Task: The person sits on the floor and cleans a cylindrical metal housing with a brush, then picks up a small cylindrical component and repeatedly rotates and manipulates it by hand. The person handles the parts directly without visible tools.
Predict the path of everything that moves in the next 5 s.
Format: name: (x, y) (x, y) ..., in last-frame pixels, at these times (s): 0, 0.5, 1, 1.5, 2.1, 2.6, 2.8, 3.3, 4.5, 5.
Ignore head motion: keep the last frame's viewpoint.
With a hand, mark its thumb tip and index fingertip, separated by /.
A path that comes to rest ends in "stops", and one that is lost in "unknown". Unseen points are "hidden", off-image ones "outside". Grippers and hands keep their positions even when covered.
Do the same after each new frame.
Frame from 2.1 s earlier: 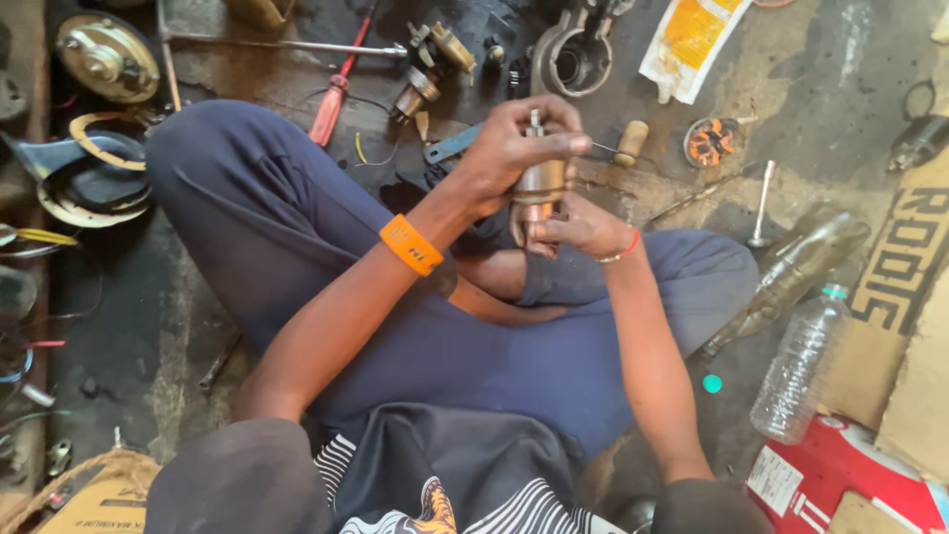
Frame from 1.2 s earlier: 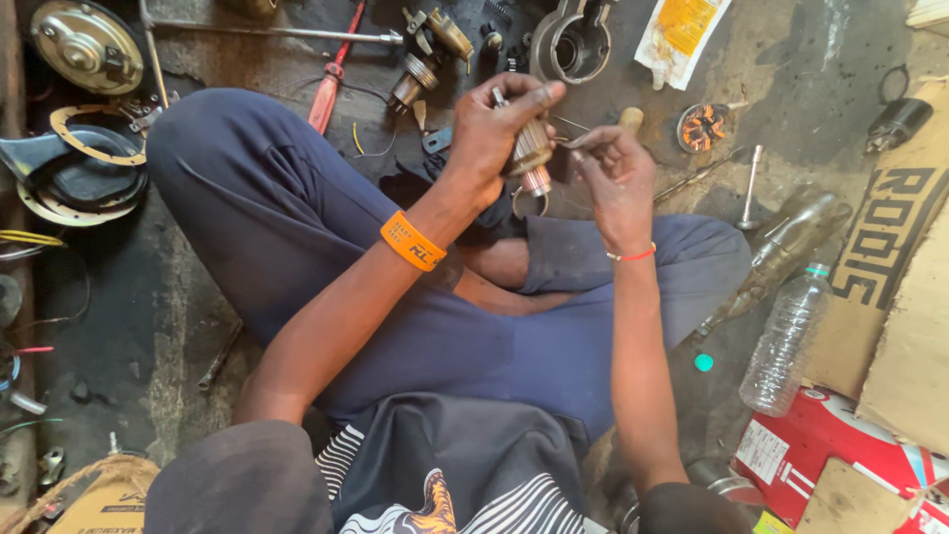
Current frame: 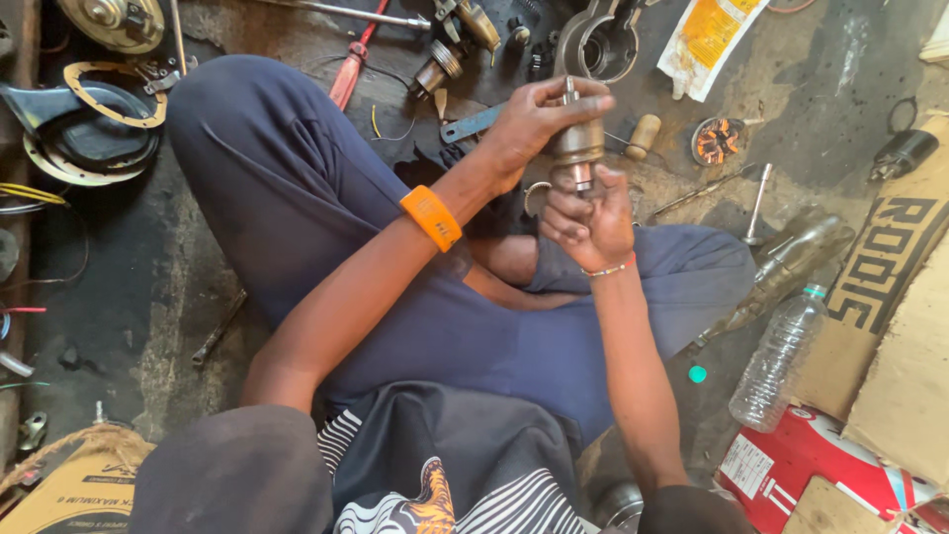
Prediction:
cylindrical metal motor armature: (577, 136) (579, 151) (582, 159) (594, 158) (589, 176) (583, 170) (584, 191) (584, 199) (544, 124) (542, 136)
left hand: (600, 106)/(605, 96) (611, 137)/(608, 134) (622, 155)/(613, 151) (626, 148)/(622, 146) (615, 186)/(613, 181) (608, 190)/(607, 181) (611, 201)/(614, 193) (601, 216)/(606, 204) (577, 90)/(568, 89) (572, 94)/(563, 97)
right hand: (602, 163)/(573, 188) (604, 171)/(568, 198) (586, 187)/(547, 183) (604, 184)/(575, 194) (565, 202)/(560, 212) (534, 202)/(534, 203) (547, 223)/(546, 221) (543, 238)/(543, 231) (593, 161)/(575, 163) (586, 167)/(598, 160)

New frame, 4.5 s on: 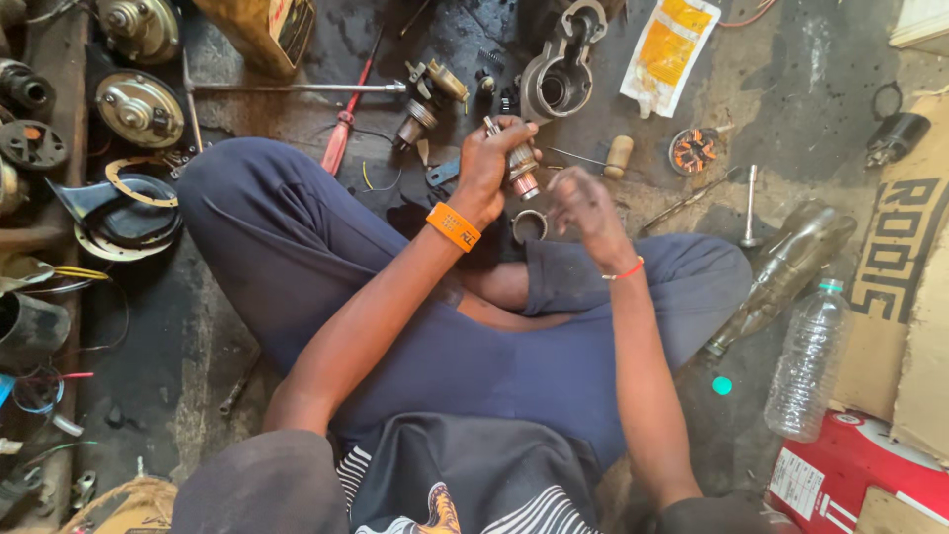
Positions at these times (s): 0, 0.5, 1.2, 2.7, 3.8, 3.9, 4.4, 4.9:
cylindrical metal motor armature: (513, 157) (514, 168) (527, 178) (537, 174) (503, 145) (504, 145) (505, 146) (522, 160)
small piece of sandpaper: (560, 188) (558, 187) hidden hidden (551, 203) (548, 201) (555, 195) (535, 206)
left hand: (537, 123)/(530, 124) (535, 128)/(528, 131) (556, 154)/(546, 153) (569, 163)/(561, 162) (505, 109)/(506, 110) (507, 109)/(506, 109) (512, 110)/(507, 113) (536, 130)/(527, 131)
right hand: (564, 184)/(550, 188) (561, 190)/(569, 183) (520, 212)/(514, 226) (519, 216)/(520, 234) (521, 206)/(542, 178) (518, 206)/(540, 172) (535, 187)/(553, 168) (554, 181)/(529, 192)

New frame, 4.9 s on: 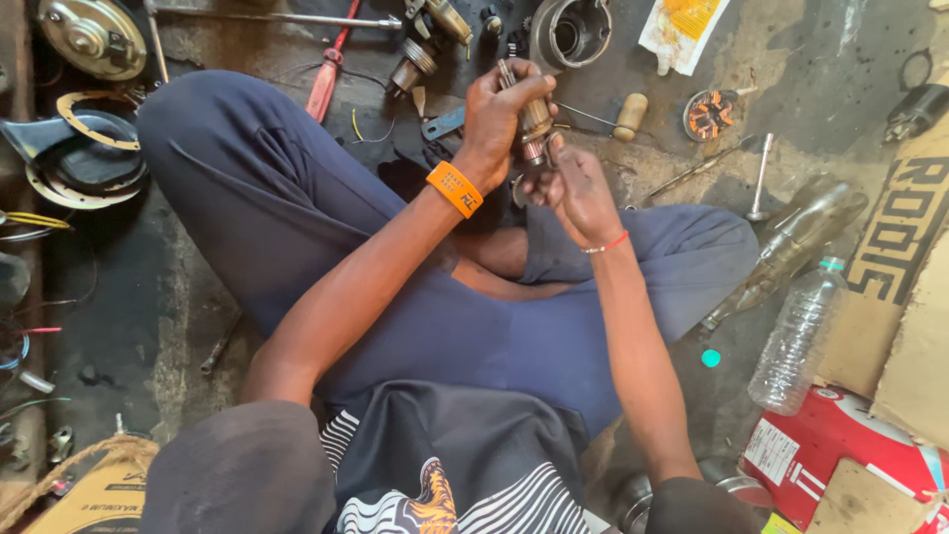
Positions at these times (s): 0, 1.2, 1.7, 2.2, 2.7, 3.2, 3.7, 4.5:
cylindrical metal motor armature: (528, 114) (548, 136) (553, 138) (553, 146) (550, 142) (554, 139) (558, 144) (559, 156)
left hand: (546, 81)/(536, 81) (587, 120)/(580, 116) (586, 123)/(578, 119) (586, 140)/(578, 136) (592, 131)/(581, 127) (590, 128)/(581, 125) (595, 142)/(586, 135) (598, 160)/(587, 154)
right hand: (562, 139)/(533, 151) (524, 170)/(526, 195) (532, 176)/(532, 192) (540, 174)/(528, 201) (519, 172)/(530, 191) (518, 178)/(524, 182) (519, 177)/(517, 179) (523, 204)/(520, 190)

